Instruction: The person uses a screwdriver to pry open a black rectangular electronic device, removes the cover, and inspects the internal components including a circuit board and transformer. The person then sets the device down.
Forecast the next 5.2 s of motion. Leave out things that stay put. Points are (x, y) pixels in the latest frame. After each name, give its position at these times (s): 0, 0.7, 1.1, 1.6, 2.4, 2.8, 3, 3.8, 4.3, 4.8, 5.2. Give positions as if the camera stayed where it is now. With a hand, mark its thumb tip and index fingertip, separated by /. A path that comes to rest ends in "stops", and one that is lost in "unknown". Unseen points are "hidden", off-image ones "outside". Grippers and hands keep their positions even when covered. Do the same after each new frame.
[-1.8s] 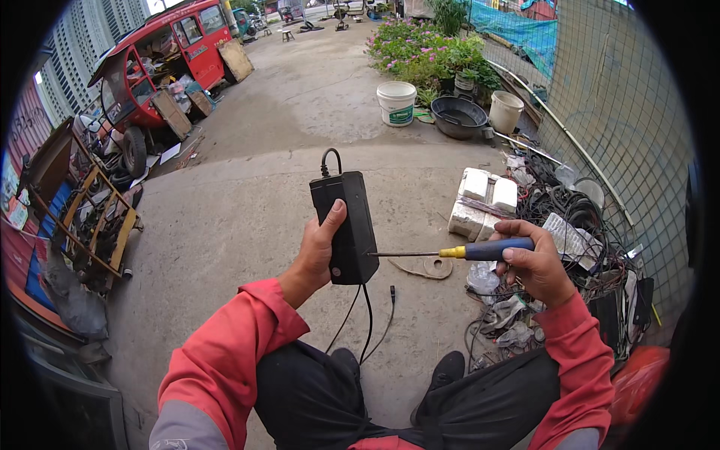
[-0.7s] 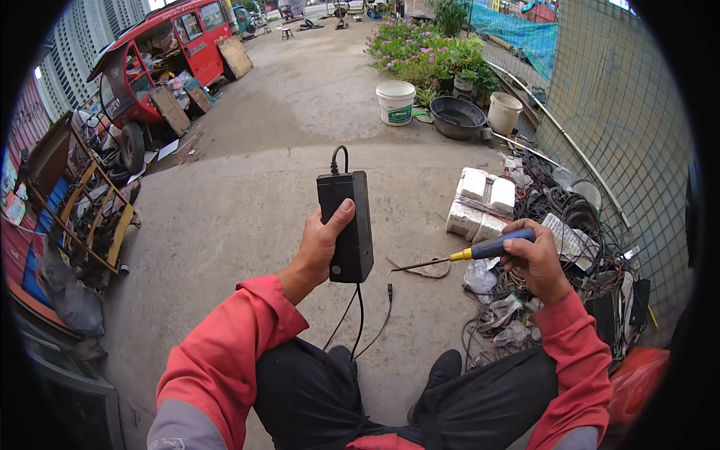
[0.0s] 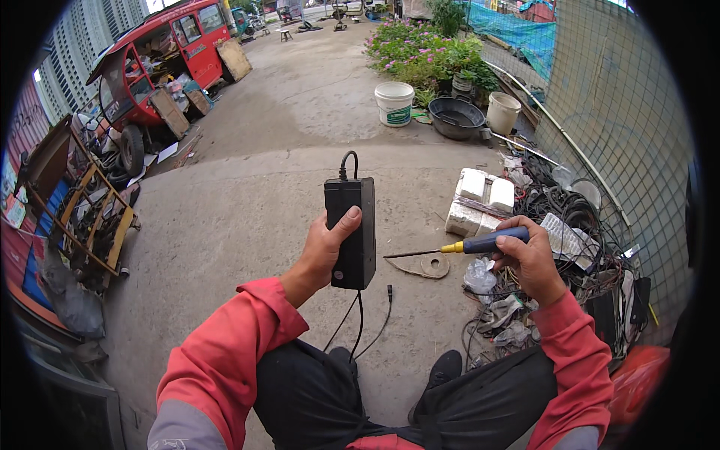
blue and yellow screwdriver: (462, 246) (474, 228) (472, 237) (476, 232) (479, 231) (482, 230) (474, 262) (466, 257) (459, 254) stops
black charger body with circuit board: (351, 233) (357, 236) (370, 241) (369, 243) (368, 245) (366, 244) (363, 245) (387, 257) (405, 263) stops
left hand: (356, 209)/(360, 216) (374, 225)/(365, 213) (391, 255)/(369, 209) (389, 257)/(369, 209) (391, 258)/(370, 211) (390, 253)/(368, 210) (386, 243)/(368, 217) (399, 233)/(399, 237) (413, 250)/(414, 240) (412, 251)/(412, 239) (419, 256)/(413, 237)
right hand: (500, 238)/(499, 231) (518, 220)/(515, 218) (511, 224)/(509, 222) (518, 220)/(514, 219) (525, 215)/(520, 218) (523, 215)/(520, 219) (491, 246)/(495, 245) (428, 285)/(434, 252) (403, 285)/(404, 254) (405, 284)/(403, 256) (397, 285)/(398, 259)

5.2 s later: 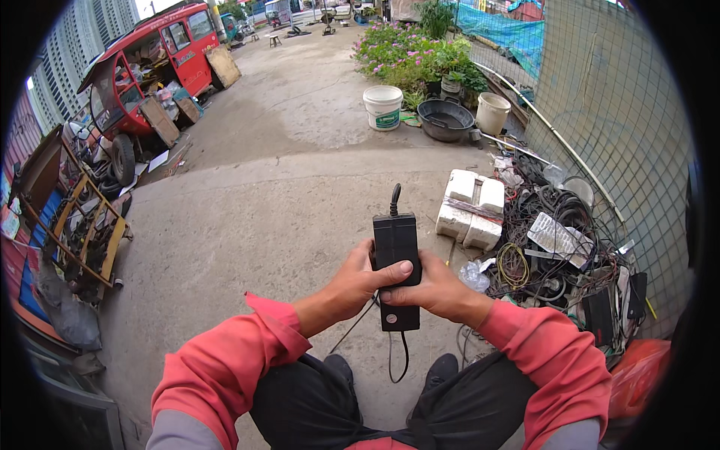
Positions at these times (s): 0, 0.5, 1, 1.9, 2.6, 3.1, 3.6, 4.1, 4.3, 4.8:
right hand: (385, 294)/(387, 267) (380, 286)/(379, 263) (376, 286)/(372, 264) (378, 287)/(377, 267) (377, 287)/(374, 269) (376, 287)/(375, 270) (377, 289)/(374, 269) (374, 288)/(373, 270) (375, 286)/(371, 268) (372, 291)/(373, 276)

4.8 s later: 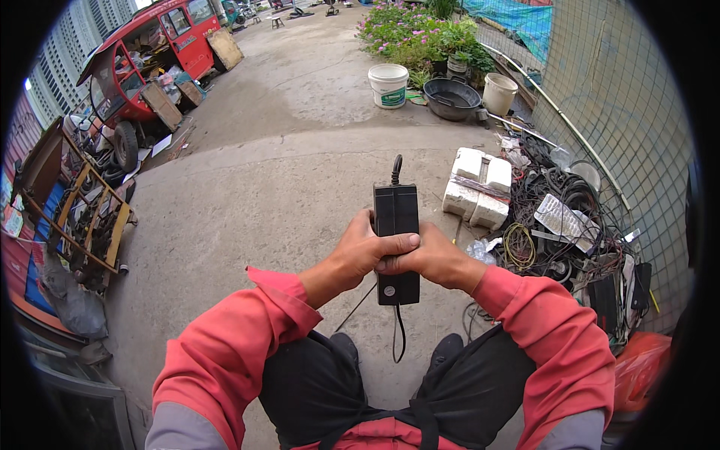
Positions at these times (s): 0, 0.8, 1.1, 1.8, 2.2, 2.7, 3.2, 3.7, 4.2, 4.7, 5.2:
black charger body with circuit board: (397, 244) (399, 245) (400, 246) (396, 244) (397, 245) (397, 241) (398, 242) (398, 243) (397, 239) (389, 226) (395, 224)
left hand: (417, 237)/(401, 221) (412, 239)/(403, 221) (410, 243)/(402, 220) (413, 240)/(397, 213) (416, 241)/(397, 215) (412, 236)/(397, 214) (416, 237)/(398, 214) (417, 237)/(400, 217) (418, 233)/(406, 219) (402, 216)/(394, 209) (412, 238)/(404, 230)

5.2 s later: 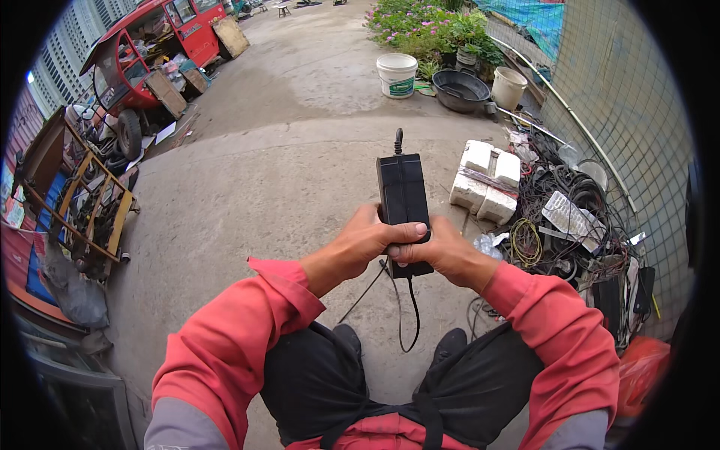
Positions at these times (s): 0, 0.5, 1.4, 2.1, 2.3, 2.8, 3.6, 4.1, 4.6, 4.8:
black charger body with circuit board: (405, 215) (406, 216) (409, 220) (410, 226) (410, 228) (430, 220) (448, 202) (458, 208) (465, 227) (467, 231)
black plastic charger cover: hidden hidden hidden hidden hidden (389, 219) (369, 190) (351, 186) (315, 262) (303, 278)
left hand: (422, 229)/(413, 221) (430, 232)/(416, 215) (422, 235)/(416, 215) (419, 248)/(417, 220) (418, 249)/(417, 219) (410, 226)/(420, 223) (363, 196)/(389, 196) (332, 199)/(359, 202) (302, 272)/(311, 274) (291, 288)/(297, 288)
right hand: (390, 255)/(391, 242) (390, 256)/(393, 241) (396, 265)/(392, 239) (403, 276)/(397, 242) (403, 278)/(396, 240) (417, 249)/(405, 233) (467, 207)/(427, 208) (480, 216)/(438, 215) (485, 235)/(448, 233) (487, 238)/(451, 236)

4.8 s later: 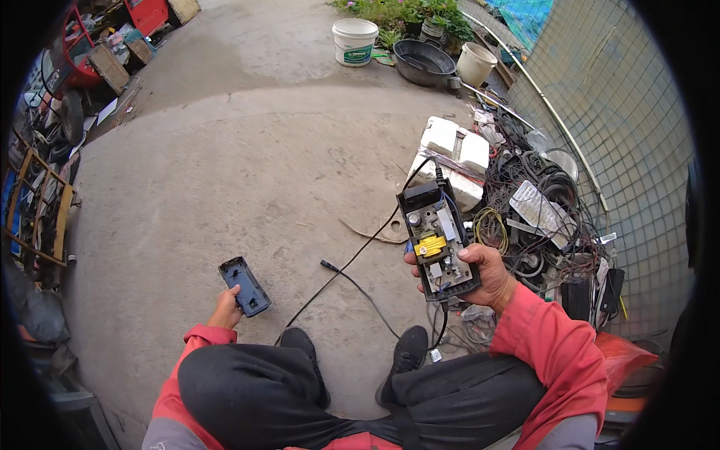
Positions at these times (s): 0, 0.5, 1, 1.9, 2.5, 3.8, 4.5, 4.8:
black charger body with circuit board: (439, 241) (443, 245) (440, 244) (457, 232) (440, 262) (421, 255) stops
black plastic charger cover: (244, 287) (240, 295) (242, 313) (242, 313) (242, 313) hidden hidden hidden
left hand: (236, 284)/(242, 283) (234, 293)/(237, 295) (223, 305)/(218, 307) (251, 208)/(261, 203) (383, 301)/(374, 259) (398, 276)/(392, 274) (394, 271)/(388, 271) (394, 269)/(387, 270)
right hand: (464, 255)/(417, 243) (467, 262)/(422, 251) (467, 262)/(421, 248) (489, 249)/(437, 228) (472, 277)/(432, 263) (445, 252)/(415, 255) stops

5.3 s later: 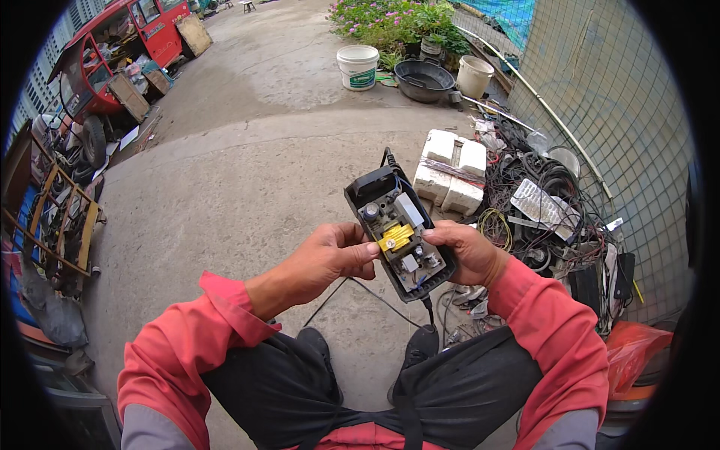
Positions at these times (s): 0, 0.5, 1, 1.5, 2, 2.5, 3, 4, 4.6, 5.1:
black charger body with circuit board: (401, 233) (401, 233) (400, 232) (400, 233) (398, 235) (398, 235) (390, 235) (383, 231) (378, 225) (373, 225)
left hand: (378, 243)/(377, 249) (379, 244)/(376, 249) (378, 241)/(378, 248) (375, 229)/(381, 243) (384, 246)/(385, 239) (383, 250)/(387, 229) (378, 252)/(381, 228) (378, 251)/(380, 221) (372, 252)/(377, 217) (371, 254)/(377, 219)
right hand: (424, 230)/(402, 235) (425, 230)/(402, 235) (422, 229)/(401, 237) (423, 228)/(400, 237) (421, 232)/(396, 233) (420, 233)/(393, 230) (410, 235)/(392, 233) (384, 270)/(409, 201) (380, 265)/(409, 210) (376, 264)/(405, 207)

